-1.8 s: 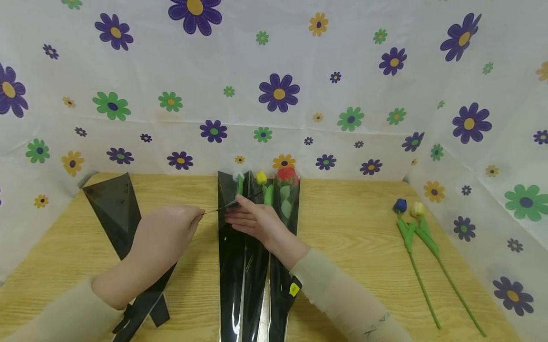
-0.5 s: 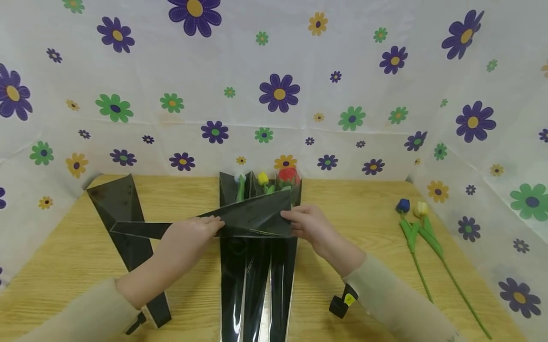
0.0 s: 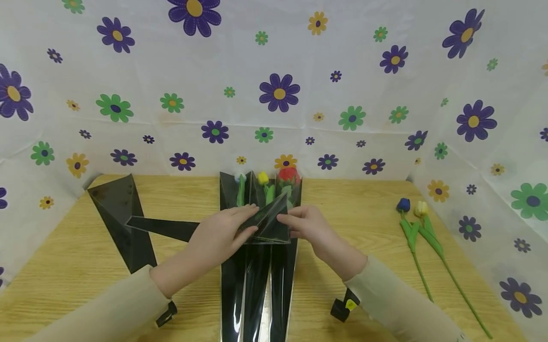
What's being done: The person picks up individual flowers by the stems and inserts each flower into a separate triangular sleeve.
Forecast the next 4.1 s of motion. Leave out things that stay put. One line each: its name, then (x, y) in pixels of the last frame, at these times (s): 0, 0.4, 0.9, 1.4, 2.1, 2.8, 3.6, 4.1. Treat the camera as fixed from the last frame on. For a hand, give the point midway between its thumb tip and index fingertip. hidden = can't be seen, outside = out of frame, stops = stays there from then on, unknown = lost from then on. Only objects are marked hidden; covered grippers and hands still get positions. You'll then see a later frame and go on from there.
black triangular flower sleeve: (201, 231) (205, 238) (206, 244) (200, 246) (196, 250) (199, 245) (195, 249) (191, 250)
left hand: (251, 217) (268, 216) (270, 214) (262, 210) (260, 209) (259, 213) (259, 216) (257, 219)
right hand: (278, 219) (276, 222) (270, 218) (275, 220) (279, 226) (281, 227) (353, 199) (386, 200)

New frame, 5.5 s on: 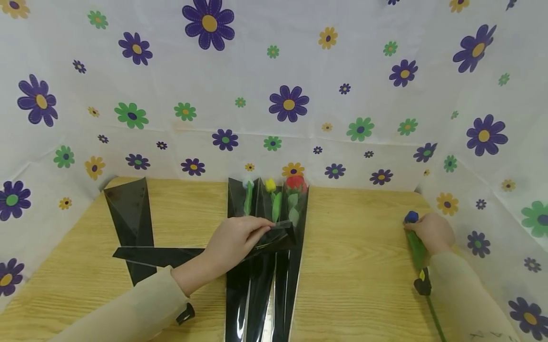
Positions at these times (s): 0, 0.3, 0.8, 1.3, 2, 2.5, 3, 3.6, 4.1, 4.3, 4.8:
black triangular flower sleeve: (197, 255) (198, 254) (201, 255) (203, 255) (204, 255) (207, 256) (204, 258) (240, 271) (210, 257) (210, 255) (212, 245)
blue tulip with green stem: (420, 263) (421, 261) (399, 233) (382, 202) (356, 195) (336, 203) (322, 213) (293, 232) (279, 237) (278, 239) (277, 234)
left hand: (263, 225) (264, 225) (266, 225) (269, 228) (270, 229) (272, 226) (272, 221) (276, 218) stops
right hand: (394, 229) (396, 223) (395, 191) (396, 175) (378, 171) (360, 180) (345, 189) (318, 202) (302, 216) (296, 221) (295, 226)

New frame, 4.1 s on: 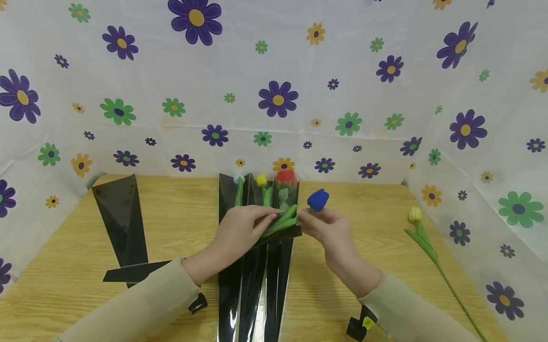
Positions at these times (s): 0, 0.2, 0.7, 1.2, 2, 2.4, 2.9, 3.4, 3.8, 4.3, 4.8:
black triangular flower sleeve: (201, 253) (201, 251) (203, 241) (200, 238) (207, 238) (211, 235) (215, 232) (215, 235) (216, 236) (219, 238) (221, 238)
blue tulip with green stem: (268, 232) (267, 234) (267, 228) (262, 224) (272, 229) (279, 229) (279, 229) (284, 228) (288, 226) (295, 229) (278, 243)
left hand: (269, 212) (270, 213) (269, 211) (264, 205) (272, 214) (275, 215) (276, 215) (278, 213) (282, 210) (290, 214) (290, 217)
right hand: (292, 210) (287, 215) (286, 221) (305, 218) (291, 230) (284, 233) (282, 234) (294, 224) (291, 228) (284, 234) (284, 237)

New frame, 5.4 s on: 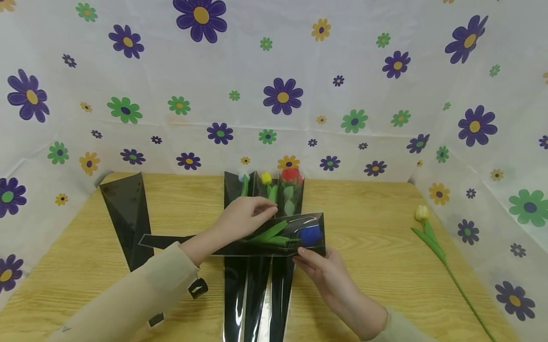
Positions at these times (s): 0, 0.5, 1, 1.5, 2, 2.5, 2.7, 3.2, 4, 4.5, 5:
black triangular flower sleeve: (240, 247) (246, 240) (259, 253) (268, 248) (279, 250) (298, 256) (299, 262) (300, 255) stops
blue tulip with green stem: (253, 240) (260, 237) (278, 241) (294, 229) (302, 222) (311, 230) (309, 233) (309, 228) (307, 220) (305, 220) (309, 218)
left hand: (268, 207) (252, 225) (258, 233) (278, 222) (288, 218) (295, 221) (294, 224) (292, 221) (291, 220) (289, 221) (282, 225)
right hand: (289, 239) (298, 234) (312, 223) (297, 240) (312, 225) (316, 223) (314, 226) (314, 219) (313, 213) (312, 214) (310, 217)

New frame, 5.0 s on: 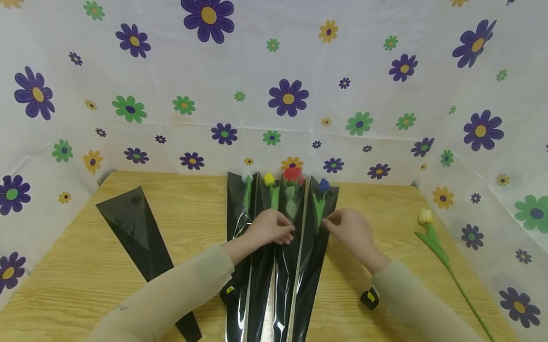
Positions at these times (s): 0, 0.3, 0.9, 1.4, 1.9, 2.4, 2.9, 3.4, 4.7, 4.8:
black triangular flower sleeve: (149, 254) (149, 254) (149, 254) (149, 254) (149, 254) (149, 254) (156, 256) (152, 264) (199, 258) (198, 259)
left hand: (285, 226) (276, 226) (235, 221) (196, 209) (159, 204) (133, 222) (143, 229) (157, 228) (217, 220) (218, 221)
right hand: (313, 219) (303, 222) (287, 227) (274, 225) (260, 218) (244, 213) (225, 225) (222, 228) (251, 201) (256, 200)

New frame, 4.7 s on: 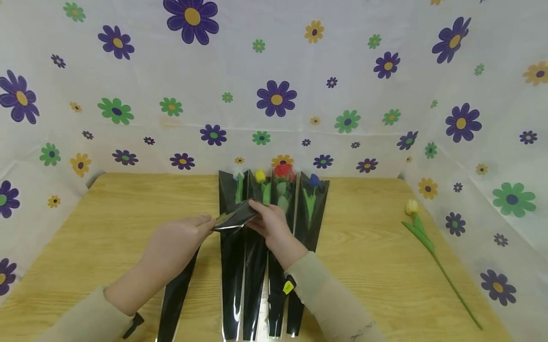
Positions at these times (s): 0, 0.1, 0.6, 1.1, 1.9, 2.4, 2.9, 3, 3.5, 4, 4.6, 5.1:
black triangular flower sleeve: (185, 273) (185, 271) (160, 291) (160, 253) (196, 241) (191, 249) (193, 242) (194, 242) (186, 257) (184, 257) stops
left hand: (208, 222) (209, 223) (210, 220) (224, 215) (257, 216) (254, 213) (254, 214) (254, 215) (252, 219) (253, 221) (251, 224) (250, 225)
right hand: (242, 201) (247, 200) (258, 206) (257, 212) (258, 220) (269, 222) (274, 228) (273, 229) (292, 225) (344, 218) (398, 227) (420, 249)

